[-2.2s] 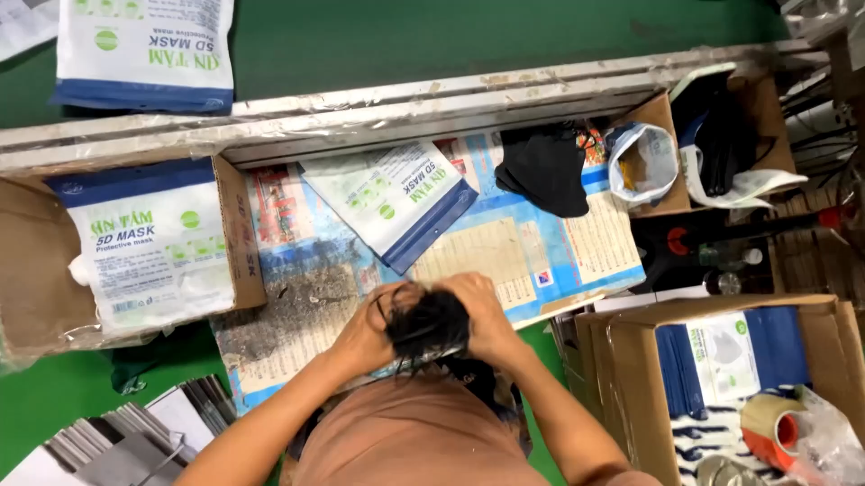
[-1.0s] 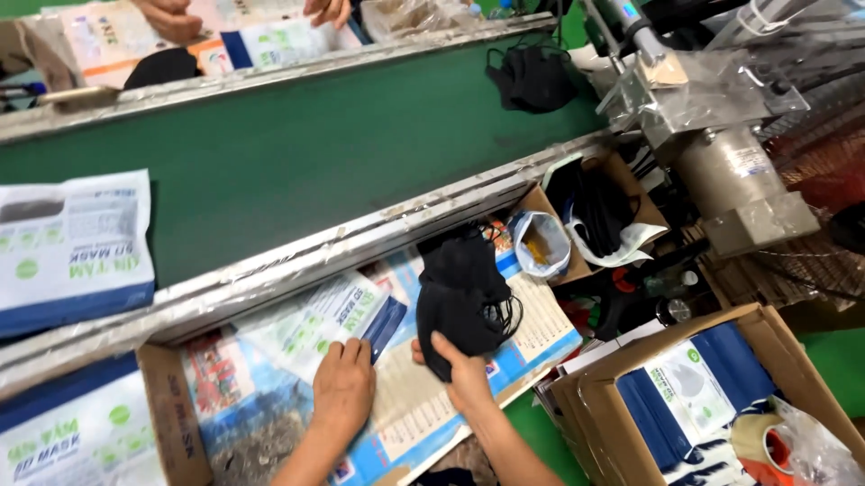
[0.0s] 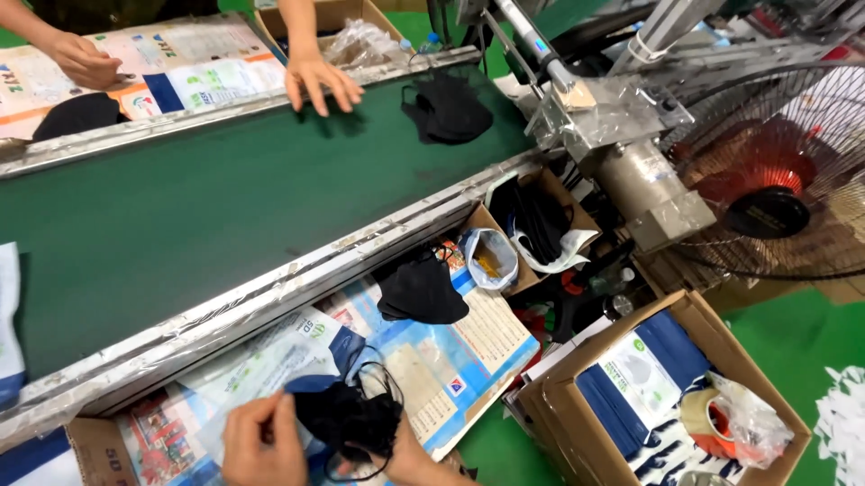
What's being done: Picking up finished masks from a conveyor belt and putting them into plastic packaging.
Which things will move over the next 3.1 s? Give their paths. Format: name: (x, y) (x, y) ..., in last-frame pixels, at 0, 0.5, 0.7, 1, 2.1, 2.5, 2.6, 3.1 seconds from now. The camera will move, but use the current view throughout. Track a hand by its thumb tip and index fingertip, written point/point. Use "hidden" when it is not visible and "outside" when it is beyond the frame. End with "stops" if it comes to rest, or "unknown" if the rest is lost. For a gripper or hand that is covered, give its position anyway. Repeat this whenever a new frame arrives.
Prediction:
stack of black masks: (349, 416) (352, 456) hidden hidden hidden hidden hidden hidden
white and blue mask pouch: (270, 385) (292, 395) (317, 452) outside (329, 475) (325, 467) (324, 472) (382, 431)
left hand: (287, 397)/(278, 396) (307, 445)/(303, 436) unknown
right hand: (343, 434)/(339, 421) (347, 445)/(356, 413) (367, 475)/(355, 440) (396, 476)/(394, 470) unknown

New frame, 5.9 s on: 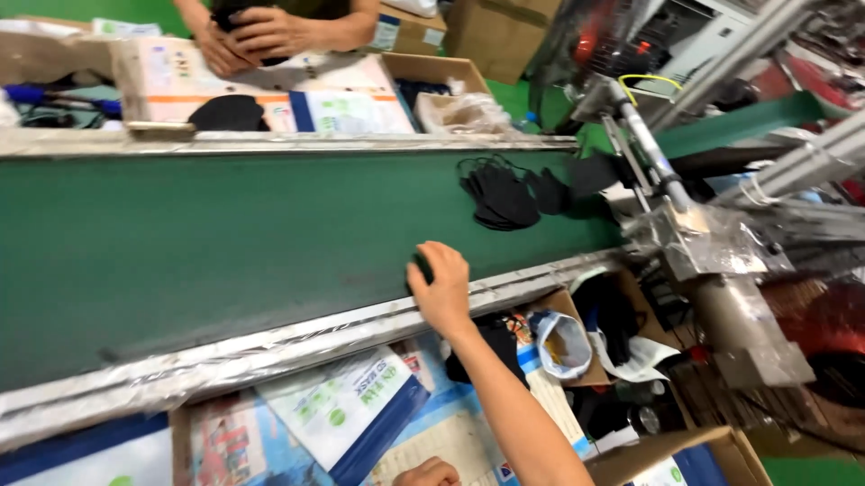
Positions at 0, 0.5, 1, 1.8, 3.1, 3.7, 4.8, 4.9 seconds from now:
stack of black masks: (501, 194) (493, 177) (462, 274) outside (465, 431) (462, 470) outside outside
white and blue mask pouch: (345, 409) (345, 409) (345, 409) (345, 409) (345, 409) (344, 432) outside outside
right hand: (413, 267)/(422, 247) (483, 211)/(508, 178) (492, 315)/(507, 294) outside/(460, 484) (438, 437)/(425, 431) (430, 473)/(427, 457) outside outside

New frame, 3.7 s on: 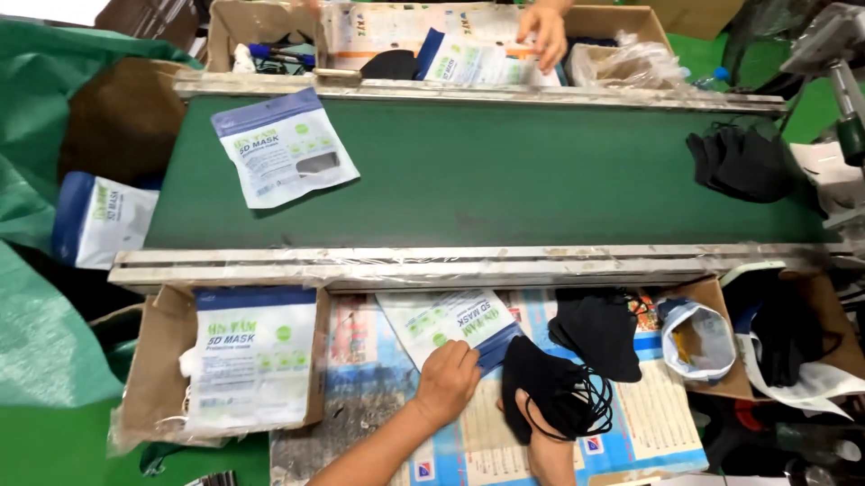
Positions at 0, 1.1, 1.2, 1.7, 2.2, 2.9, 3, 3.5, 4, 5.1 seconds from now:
stack of black masks: (551, 392) (531, 480) (522, 480) hidden hidden hidden hidden hidden hidden hidden
white and blue mask pouch: (449, 327) (462, 414) (459, 415) outside outside outside outside (483, 481) (259, 160) (259, 160)
left hand: (474, 369)/(474, 359) (504, 472)/(499, 452) (504, 478)/(502, 459) outside outside (501, 480)/(494, 467) (492, 463)/(491, 447) (477, 430)/(466, 428) (327, 296)/(329, 290) (481, 389)/(472, 332)
right hand: (519, 392)/(520, 378) (495, 444)/(498, 412) (511, 453)/(505, 428) outside/(535, 473) outside/(515, 481) (524, 468)/(527, 455) (531, 470)/(536, 466) (552, 474)/(551, 474) (550, 430)/(548, 422) (529, 201)/(553, 179)

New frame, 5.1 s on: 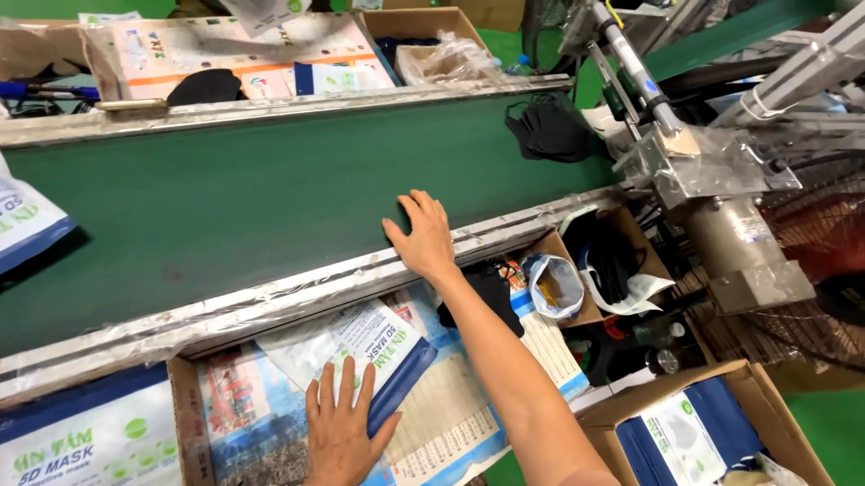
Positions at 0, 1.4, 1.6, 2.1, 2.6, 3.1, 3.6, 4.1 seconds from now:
stack of black masks: (551, 131) (477, 132) (478, 133) (347, 431) (457, 469) (390, 478) outside outside
left hand: (395, 418)/(370, 364) (393, 417)/(357, 376) (394, 417)/(360, 377) (360, 427)/(358, 403) (329, 485)/(374, 474) (386, 459)/(392, 439) outside outside
right hand: (388, 223)/(403, 197) (462, 167)/(486, 134) (480, 167)/(480, 143) (408, 434)/(396, 369) (424, 481)/(413, 441) (421, 444)/(415, 420) outside/(436, 461) outside/(416, 451)

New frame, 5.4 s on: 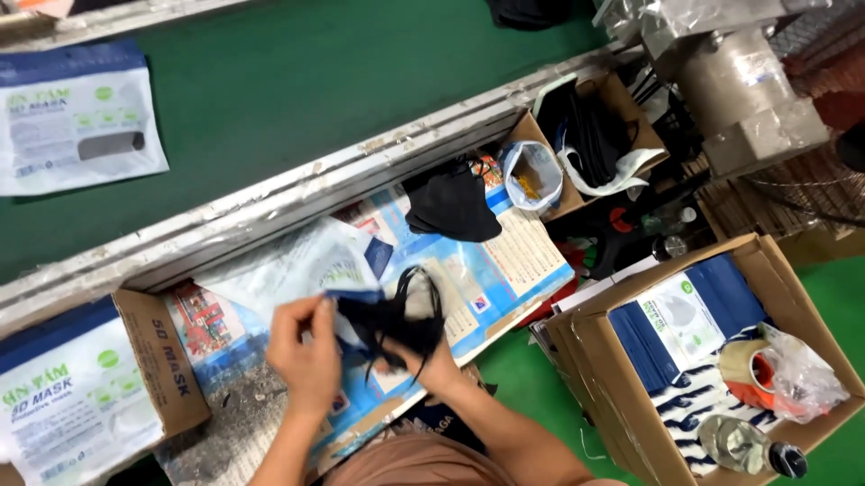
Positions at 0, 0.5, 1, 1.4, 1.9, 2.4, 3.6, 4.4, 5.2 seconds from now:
stack of black masks: (392, 324) (391, 378) hidden hidden hidden hidden hidden hidden hidden
white and blue mask pouch: (318, 277) (349, 318) (372, 410) (425, 417) (399, 404) (385, 379) outside hidden hidden
stack of black masks: (530, 12) (530, 12) (530, 12) (530, 12) (530, 12) (530, 12) (530, 12) (353, 131) (358, 338)
left hand: (332, 305)/(327, 303) (380, 375)/(373, 345) (433, 428)/(418, 357) (423, 428)/(421, 418) (394, 396)/(393, 390) (363, 365)/(358, 359) (284, 334)/(273, 327) (299, 338)/(287, 322) (361, 376)/(338, 329)
right hand: (384, 340)/(380, 328) (397, 359)/(394, 335) (418, 424)/(404, 393) (410, 411)/(412, 355) (416, 390)/(410, 373) (443, 375)/(440, 365) (355, 119)/(364, 54) (388, 126)/(375, 103) (388, 375)/(379, 329)

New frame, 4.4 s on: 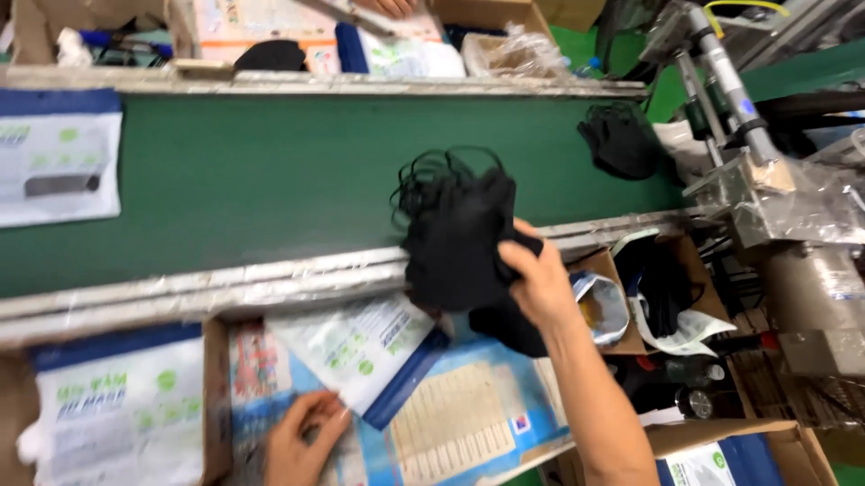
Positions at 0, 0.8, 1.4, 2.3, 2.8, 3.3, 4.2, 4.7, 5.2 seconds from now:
stack of black masks: (459, 236) (408, 447) outside (504, 388) (489, 405) (451, 431) hidden hidden hidden
white and blue mask pouch: (362, 351) (362, 351) (362, 351) (362, 351) (372, 374) (393, 388) outside outside outside
left hand: (341, 417)/(332, 394) outside/(392, 428) outside/(402, 465) (403, 408)/(408, 394) (407, 438)/(407, 421) (408, 413)/(401, 416) outside/(469, 485) outside outside
right hand: (502, 249)/(491, 221) outside/(433, 439) (443, 480)/(430, 434) (479, 399)/(468, 388) (462, 421)/(462, 402) (441, 446)/(444, 426) outside outside outside

